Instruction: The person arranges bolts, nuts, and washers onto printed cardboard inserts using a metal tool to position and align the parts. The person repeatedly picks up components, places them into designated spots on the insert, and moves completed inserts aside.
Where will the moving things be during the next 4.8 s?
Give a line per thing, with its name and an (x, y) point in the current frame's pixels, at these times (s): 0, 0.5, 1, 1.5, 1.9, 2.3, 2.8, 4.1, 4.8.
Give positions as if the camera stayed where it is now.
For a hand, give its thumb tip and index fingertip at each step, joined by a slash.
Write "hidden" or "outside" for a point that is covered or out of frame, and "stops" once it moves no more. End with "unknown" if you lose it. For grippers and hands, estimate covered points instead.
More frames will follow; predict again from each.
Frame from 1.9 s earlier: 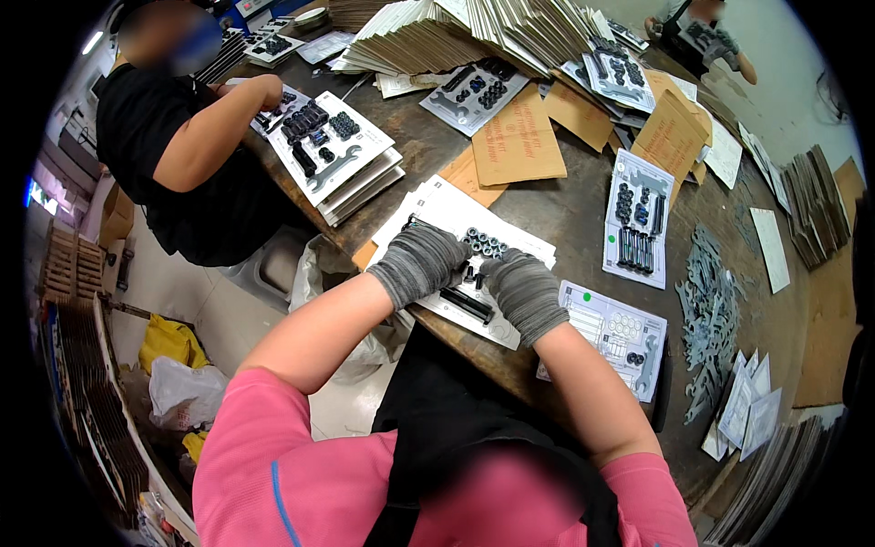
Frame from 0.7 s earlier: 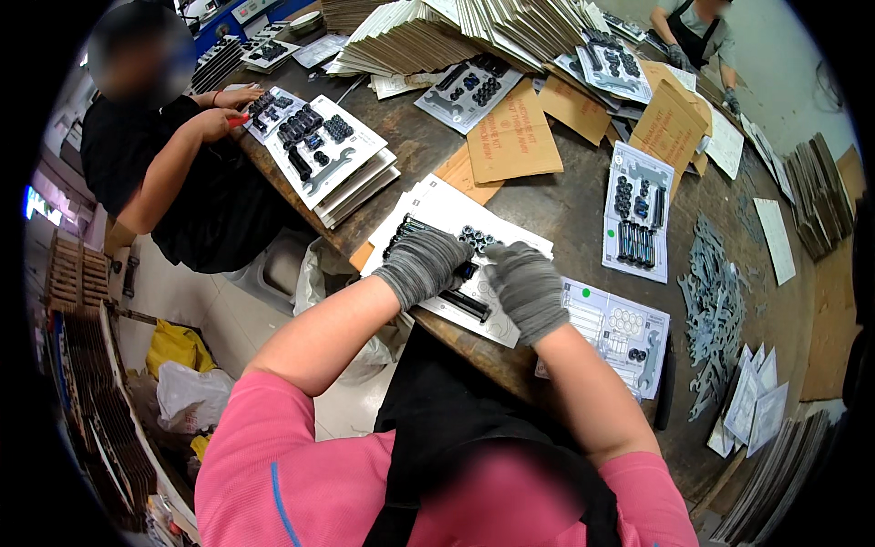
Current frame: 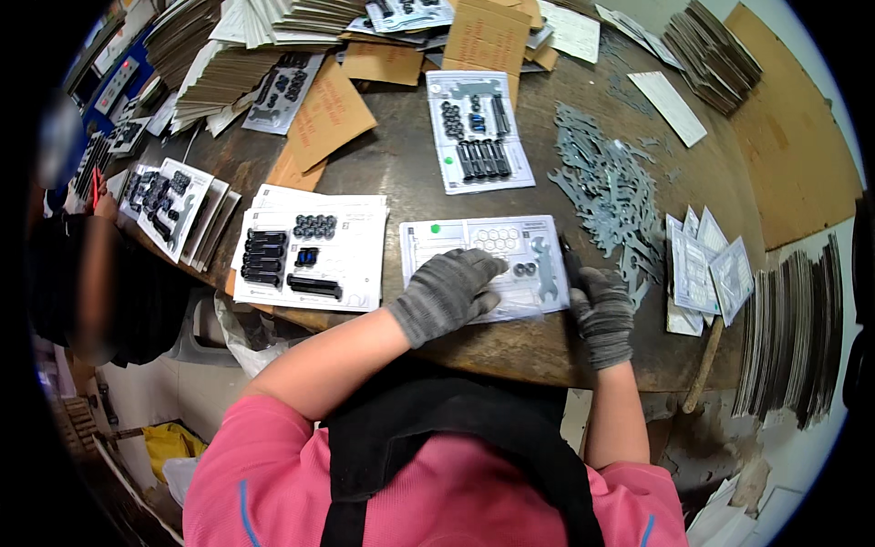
black utility knife: (571, 265) (565, 275) (570, 297) (560, 312) (561, 352) (532, 335) (564, 333) (596, 301) (596, 301)
left hand: (496, 295)/(498, 265) (518, 278)/(514, 265) (514, 285)/(523, 257) (515, 281)/(522, 257) (517, 280)/(522, 256) (515, 281)/(521, 257) (511, 283)/(518, 260) (526, 309)/(543, 297) (521, 275)/(532, 265)
right hand: (575, 293)/(584, 271) (573, 299)/(578, 266) (576, 312)/(573, 286) (565, 330)/(566, 293) (564, 375)/(569, 334) (554, 359)/(536, 332) (583, 352)/(562, 330) (528, 352)/(535, 325) (525, 351)/(533, 325)

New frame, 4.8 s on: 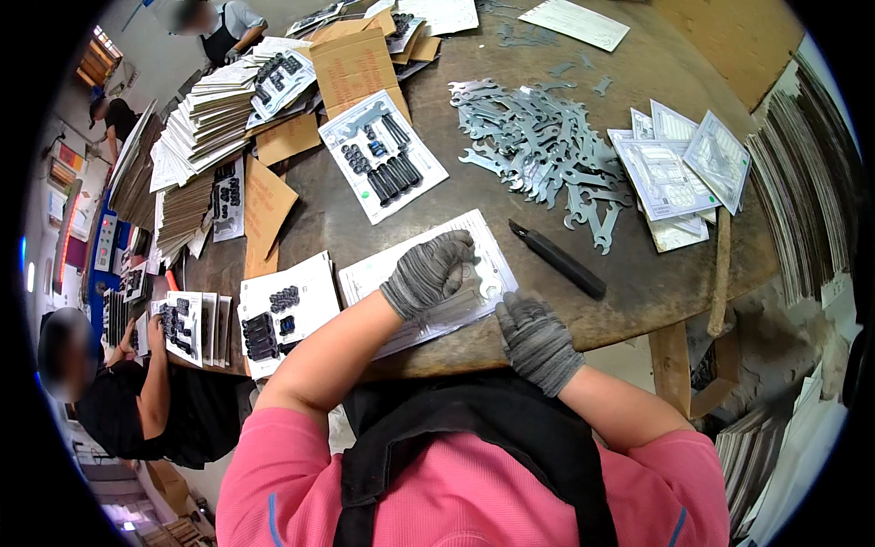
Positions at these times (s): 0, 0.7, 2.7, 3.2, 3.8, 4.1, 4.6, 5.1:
flat silver wrench: (485, 275) (472, 256) (331, 303) (327, 306) (316, 324) (311, 332) (309, 327) (318, 320)
left hand: (462, 267)/(470, 253) (465, 256)/(449, 238) (322, 287)/(345, 262) (307, 298)/(340, 269) (374, 333)/(383, 330) (349, 353)/(326, 330) (336, 357)/(317, 344) (338, 354)/(316, 337)
right hand: (506, 335)/(503, 308) (476, 281)/(485, 238) (374, 312)/(361, 281) (373, 307)/(366, 296) (339, 328)/(336, 320) (329, 297)/(333, 292) (324, 298)/(330, 294) (332, 284)/(332, 277)

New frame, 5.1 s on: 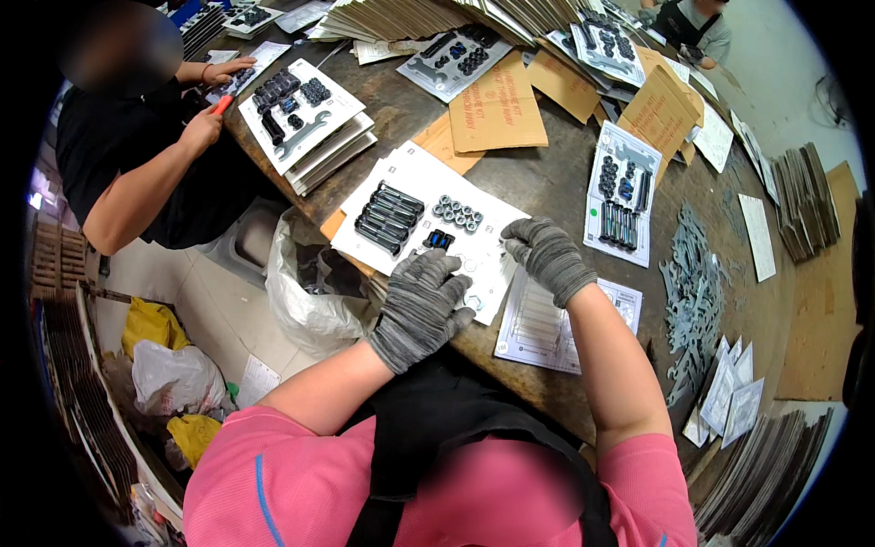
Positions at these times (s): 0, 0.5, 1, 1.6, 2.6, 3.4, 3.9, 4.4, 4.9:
small dark metal nut: hidden hidden hidden (600, 332) (600, 304) (626, 313) (647, 321) hidden hidden
small dark metal nut: (614, 337) (614, 337) (614, 337) (614, 337) (610, 313) (633, 325) (651, 334) hidden hidden
left hand: (465, 314)/(465, 282) (469, 310)/(469, 282) (461, 290)/(459, 259) (590, 346)/(598, 319) (600, 295)/(599, 295) (600, 296)/(598, 293) (607, 332)/(620, 303) (517, 266)/(526, 245) (453, 257)/(455, 240)
right hand: (508, 246)/(506, 237) (508, 255)/(505, 249) (593, 267)/(591, 254) (611, 357)/(628, 335) (583, 305)/(597, 298) (608, 312)/(607, 306) (686, 329)/(654, 307) (566, 309)/(549, 290) (479, 258)/(479, 246)

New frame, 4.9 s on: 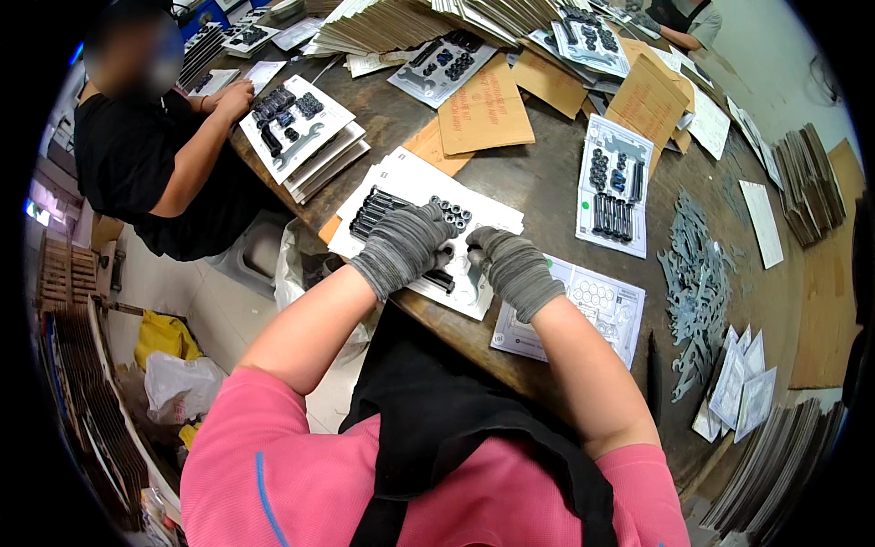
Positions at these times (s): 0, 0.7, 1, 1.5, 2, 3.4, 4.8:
flat silver wrench: (474, 278) (474, 278) (474, 278) (474, 278) (474, 278) (503, 286) (376, 164)
white printed insert with bolts and nuts: (428, 238) (428, 238) (428, 238) (427, 237) (431, 236) (435, 253) (324, 137)
small dark metal nut: hidden hidden (450, 257) (450, 257) (450, 257) (469, 269) (355, 153)
small dark metal nut: hidden (463, 261) (463, 261) (463, 261) (463, 261) (482, 273) (367, 158)
left hand: (445, 256)/(446, 239) (443, 251)/(442, 245) (427, 251)/(426, 233) (367, 299)/(362, 278) (344, 249)/(340, 235) (348, 277)/(352, 267) (256, 146)/(265, 132)
right hand: (471, 255)/(471, 244) (487, 261)/(479, 255) (505, 240)/(501, 224) (518, 231)/(515, 218) (506, 275)/(507, 259) (518, 272)/(519, 265) (413, 168)/(417, 162)

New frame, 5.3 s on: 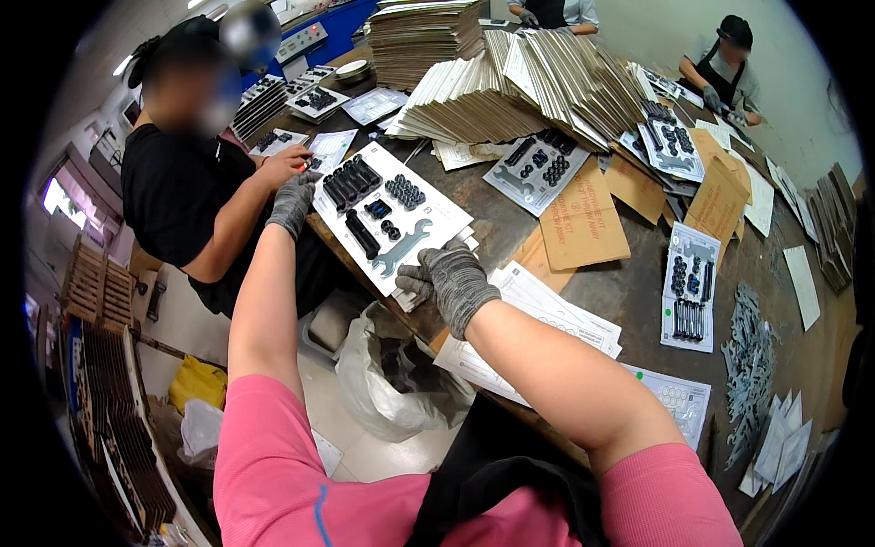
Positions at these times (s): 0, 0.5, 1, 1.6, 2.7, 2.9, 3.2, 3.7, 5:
plastic-covered printed card with green dot: (666, 408) (666, 408) (666, 408) (666, 408) (666, 408) (662, 418) (665, 418) (784, 434) (787, 419)
sealed hardware kit card with green dot: (690, 286) (690, 286) (690, 286) (690, 286) (690, 286) (690, 286) (690, 286) (690, 286) (682, 349)
white printed insert sheet: (499, 358) (499, 358) (499, 358) (499, 358) (533, 350) (538, 351) (529, 345) stops
left hand: (314, 187)/(323, 175) (326, 190)/(336, 183) (326, 195)/(333, 188) (328, 196)/(331, 186) (463, 334)/(454, 303) (496, 345)/(493, 315) (609, 425)/(609, 393) (634, 424)/(630, 403) (653, 319)/(656, 313)
right hand: (420, 254)/(430, 241) (430, 252)/(432, 254) (429, 257)/(430, 258) (465, 264)/(466, 263) (597, 391)/(603, 365) (684, 407)/(701, 383) (687, 421)/(701, 406) (751, 471)/(748, 466) (694, 467)/(714, 449)

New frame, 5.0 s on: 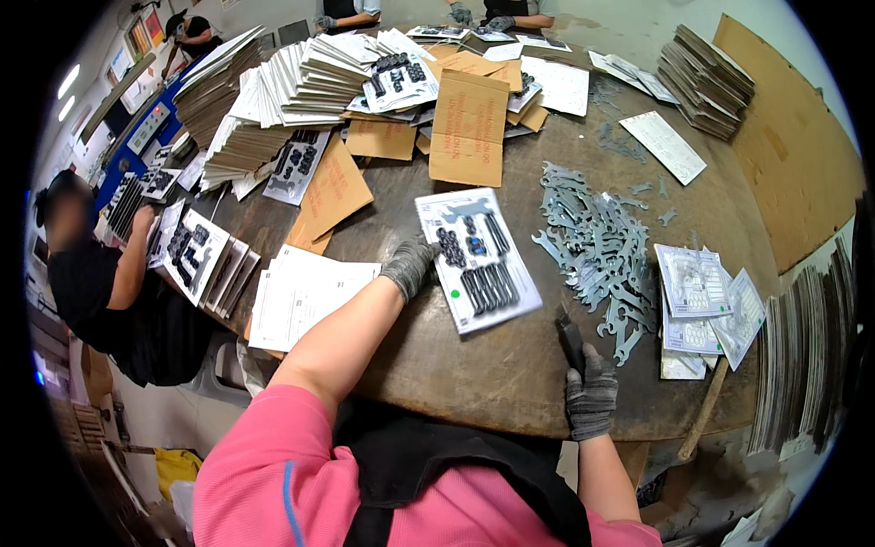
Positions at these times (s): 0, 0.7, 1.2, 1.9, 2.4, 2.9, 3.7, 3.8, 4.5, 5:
black utility knife: (570, 343) (516, 342) (493, 383) (511, 381) (543, 371) (542, 341) (539, 374) (540, 377) (603, 368) (540, 378)
sealed hardware kit card with green dot: (477, 258) (475, 298) (471, 298) (479, 297) (482, 298) (482, 297) (483, 297) (482, 298) (471, 306) (477, 358)
left hand: (441, 244)/(446, 237) (440, 376)/(440, 344) (433, 355)/(434, 324) (483, 297)/(488, 261) stops
right hand: (575, 374)/(589, 347) (527, 388)/(532, 346) (531, 412)/(519, 386) (545, 410)/(520, 380) (586, 389)/(563, 363) (564, 364)/(558, 342) (562, 399)/(557, 375) (561, 402)/(556, 378) (612, 400)/(614, 373) (546, 402)/(552, 370)

